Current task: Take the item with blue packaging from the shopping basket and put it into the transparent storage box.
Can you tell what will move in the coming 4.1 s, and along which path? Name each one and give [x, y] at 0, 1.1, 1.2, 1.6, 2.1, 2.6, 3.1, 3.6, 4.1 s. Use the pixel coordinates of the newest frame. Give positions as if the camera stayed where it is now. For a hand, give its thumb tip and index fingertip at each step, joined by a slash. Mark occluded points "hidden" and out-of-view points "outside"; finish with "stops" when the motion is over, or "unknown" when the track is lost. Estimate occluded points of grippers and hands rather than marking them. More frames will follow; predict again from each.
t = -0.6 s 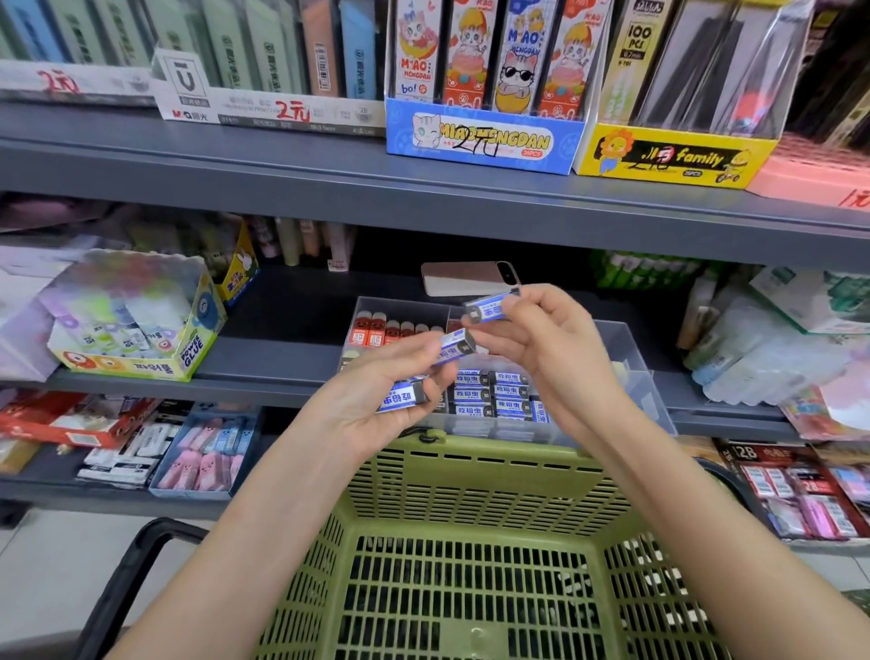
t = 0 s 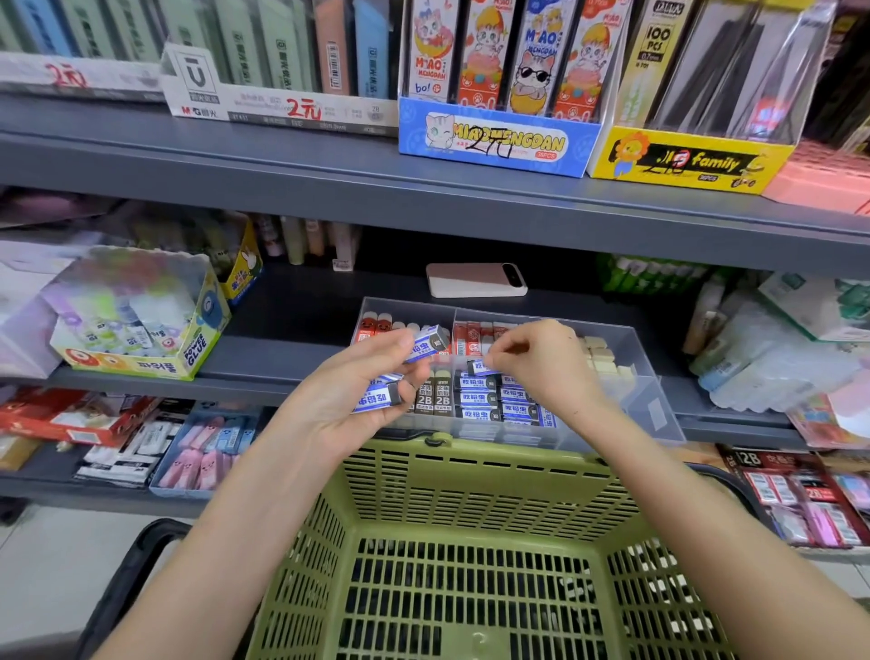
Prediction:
blue-and-white wrapped eraser: [484, 366] [518, 382] [518, 382] hidden hidden hidden hidden hidden hidden
blue-and-white wrapped eraser: [427, 343] [513, 344] [531, 394] [527, 418] stops
blue-and-white wrapped eraser: [375, 397] [423, 404] [419, 404] [429, 400] [461, 395] [516, 381] hidden hidden hidden
blue-and-white wrapped eraser: hidden [432, 384] [424, 383] [424, 382] [451, 380] [461, 397] [491, 383] [523, 382] [528, 389]
blue-and-white wrapped eraser: hidden hidden hidden hidden hidden hidden [471, 360] [478, 365] [522, 361]
left hand: [418, 342]/[425, 337] [465, 336]/[473, 352] [449, 337]/[465, 361] [443, 345]/[461, 362] [469, 350]/[486, 348] [475, 389]/[482, 364] [502, 360]/[493, 360] [489, 353]/[478, 350] [530, 366]/[519, 349]
right hand: [486, 355]/[486, 360] [518, 335]/[505, 322] [520, 375]/[516, 355] [503, 410]/[509, 398] [475, 401]/[475, 375] [525, 375]/[508, 356] [493, 393]/[494, 375] [526, 379]/[524, 362] [523, 371]/[519, 357]

